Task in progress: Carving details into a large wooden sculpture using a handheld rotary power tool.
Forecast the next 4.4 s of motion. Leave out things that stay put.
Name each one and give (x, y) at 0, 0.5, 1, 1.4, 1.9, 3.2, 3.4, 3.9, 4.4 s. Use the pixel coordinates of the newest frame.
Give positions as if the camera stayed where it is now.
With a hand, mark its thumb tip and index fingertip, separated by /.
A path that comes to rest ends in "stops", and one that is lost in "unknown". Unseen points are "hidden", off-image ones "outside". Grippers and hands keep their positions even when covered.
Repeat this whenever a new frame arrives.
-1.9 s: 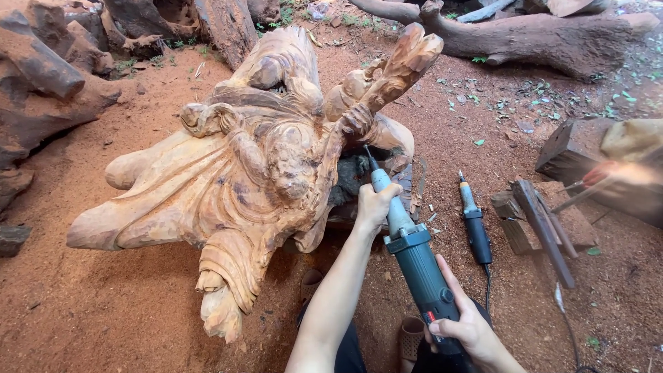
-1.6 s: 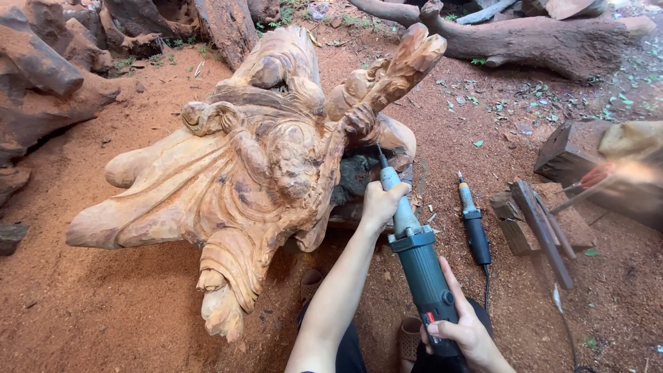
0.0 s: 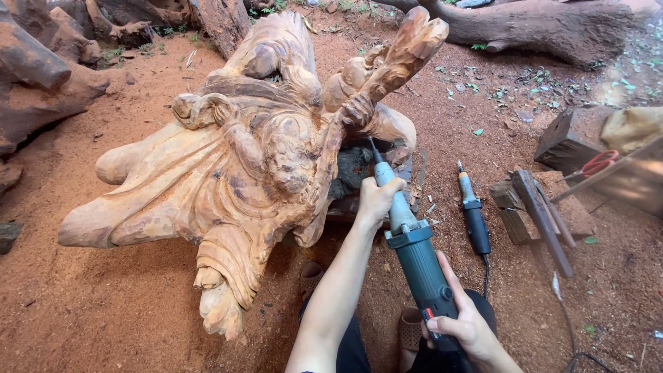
left hand: (404, 183)/(400, 187) (413, 179)/(407, 188) (415, 174)/(405, 182) (401, 183)/(394, 187) (389, 181)/(394, 179) (397, 185)/(397, 182) (392, 185)/(395, 184) (392, 186)/(394, 185) (406, 186)/(403, 192)

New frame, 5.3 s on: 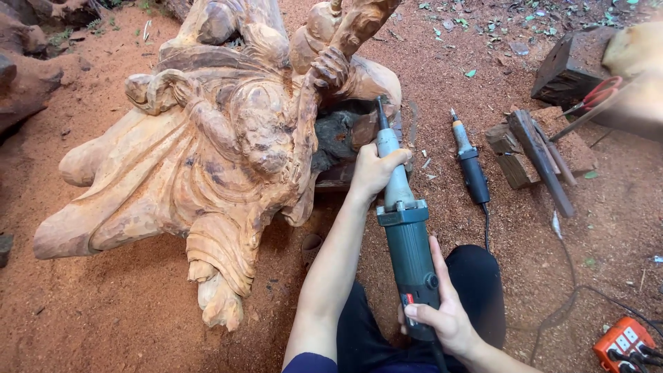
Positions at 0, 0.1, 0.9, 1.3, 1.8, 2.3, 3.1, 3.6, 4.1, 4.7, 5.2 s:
large teal and silver rotary grinder: (403, 221) (403, 222) (405, 225) (409, 230) (435, 258) (442, 306) (398, 320) (379, 325) (368, 297) (368, 273) (366, 273)
left hand: (408, 152)/(404, 156) (409, 154)/(403, 155) (411, 158)/(403, 155) (414, 163)/(401, 150) (446, 191)/(441, 189) (447, 236)/(445, 238) (390, 260)/(392, 255) (372, 268)/(372, 263) (328, 250)/(322, 225) (320, 236)/(309, 217) (323, 234)/(312, 216)
right hand: (406, 307)/(434, 237) (405, 306)/(434, 237) (406, 311)/(436, 242) (412, 318)/(439, 248) (442, 331)/(446, 271) (474, 365)/(433, 324) (414, 353)/(391, 339) (392, 358)/(379, 351) (430, 365)/(410, 295) (425, 322)/(407, 271) (422, 325)/(404, 275)

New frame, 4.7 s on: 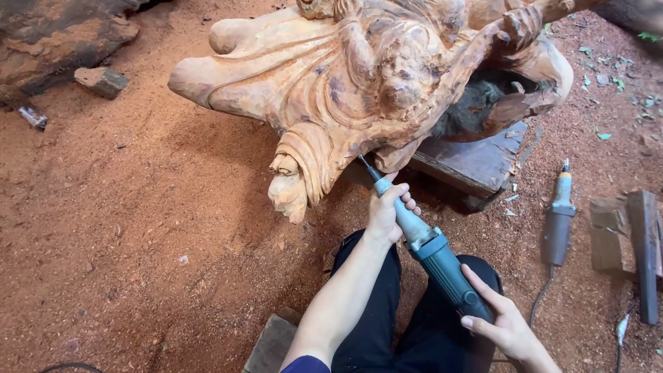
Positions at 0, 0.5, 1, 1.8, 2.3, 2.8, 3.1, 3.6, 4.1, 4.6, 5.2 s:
left hand: (406, 187)/(397, 170) (407, 189)/(401, 170) (410, 191)/(401, 166) (409, 190)/(404, 165) (410, 191)/(402, 165) (409, 190)/(403, 168) (401, 188)/(397, 177) (408, 192)/(402, 165) (404, 187)/(397, 194) (405, 189)/(398, 185) (410, 188)/(402, 195)
right hand: (462, 320)/(465, 268) (460, 321)/(461, 269) (457, 325)/(459, 275) (457, 324)/(459, 274) (456, 326)/(459, 275) (455, 324)/(459, 272) (449, 318)/(452, 268) (453, 325)/(456, 276) (447, 320)/(451, 270) stops

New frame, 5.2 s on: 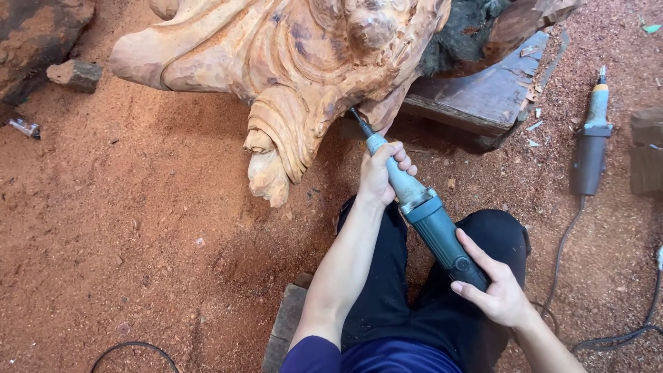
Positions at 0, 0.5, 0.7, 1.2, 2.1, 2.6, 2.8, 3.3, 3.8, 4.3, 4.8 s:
large teal and silver rotary grinder: (424, 208) (423, 209) (423, 210) (420, 210) (401, 225) (404, 219) (401, 219) (409, 208) (408, 199) (412, 203) (410, 205)
left hand: (402, 145)/(393, 154) (403, 145)/(392, 154) (404, 145)/(393, 154) (402, 145)/(392, 153) (389, 153)/(383, 146) (392, 152)/(385, 151) (385, 154)/(381, 146) (376, 152)/(375, 139) (368, 150)/(370, 128) (381, 148)/(370, 147) (379, 149)/(371, 135)
right hand: (456, 286)/(461, 233) (454, 287)/(461, 234) (454, 288)/(461, 235) (448, 290)/(457, 237) (419, 310)/(436, 254) (427, 297)/(435, 246) (428, 293)/(434, 244) (452, 279)/(447, 231) (463, 267)/(447, 218) (456, 274)/(449, 223) (454, 276)/(446, 225)

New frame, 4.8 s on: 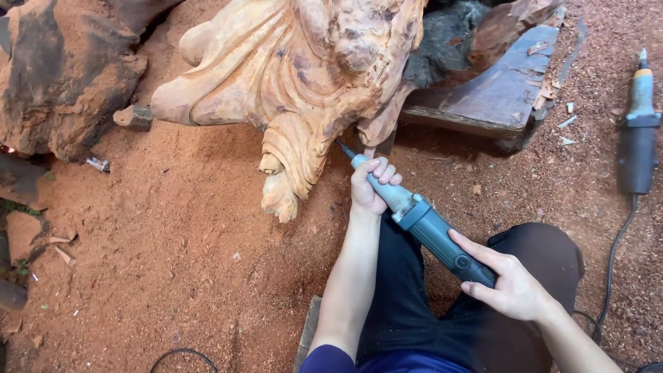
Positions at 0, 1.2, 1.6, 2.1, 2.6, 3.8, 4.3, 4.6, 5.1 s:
large teal and silver rotary grinder: (413, 214) (412, 223) (404, 227) (402, 229) (404, 229) (400, 234) (400, 238) (401, 243) (379, 239)
left hand: (380, 162)/(371, 149) (388, 161)/(378, 173) (386, 164)/(377, 175) (386, 164)/(378, 174) (386, 165)/(377, 174) (386, 169)/(376, 179) (385, 174)/(386, 153) (384, 178)/(392, 144) (371, 168)/(389, 141)
right hand: (464, 286)/(452, 233) (442, 301)/(449, 246) (429, 307)/(440, 253) (424, 307)/(440, 254) (426, 308)/(442, 254) (421, 314)/(437, 259) (417, 317)/(437, 266) (414, 322)/(437, 273) (383, 336)/(415, 273)

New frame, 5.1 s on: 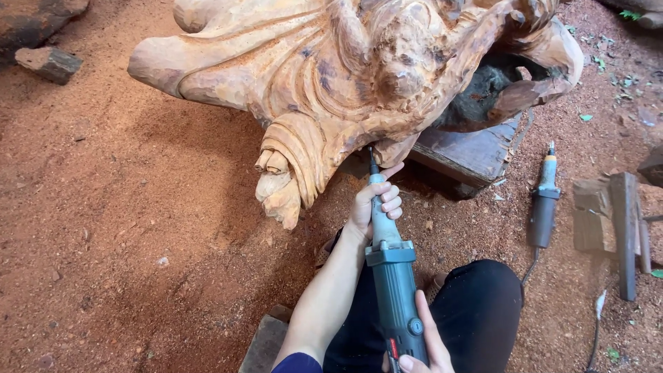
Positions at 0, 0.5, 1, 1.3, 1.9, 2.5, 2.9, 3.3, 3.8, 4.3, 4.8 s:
large teal and silver rotary grinder: (391, 257) (393, 265) (403, 276) (422, 270) (422, 260) (444, 221) (435, 266) (427, 298) (409, 306) (411, 290) (395, 308)
left hand: (389, 187)/(404, 165) (397, 193)/(407, 167) (401, 204)/(412, 176) (400, 209)/(414, 198) (395, 202)/(398, 199) (389, 180)/(391, 172) (410, 207)/(415, 185) (413, 234)/(420, 221) (394, 243)/(399, 227) (367, 235)/(365, 214) (341, 251)/(342, 257)
right hand: (399, 357)/(421, 294) (399, 362)/(424, 304) (416, 367)/(436, 310) (455, 354)/(455, 292) (465, 335)/(453, 277) (512, 276)/(479, 207) (469, 338)/(459, 261) outside/(364, 346) outside (465, 357)/(444, 280) outside/(437, 310)

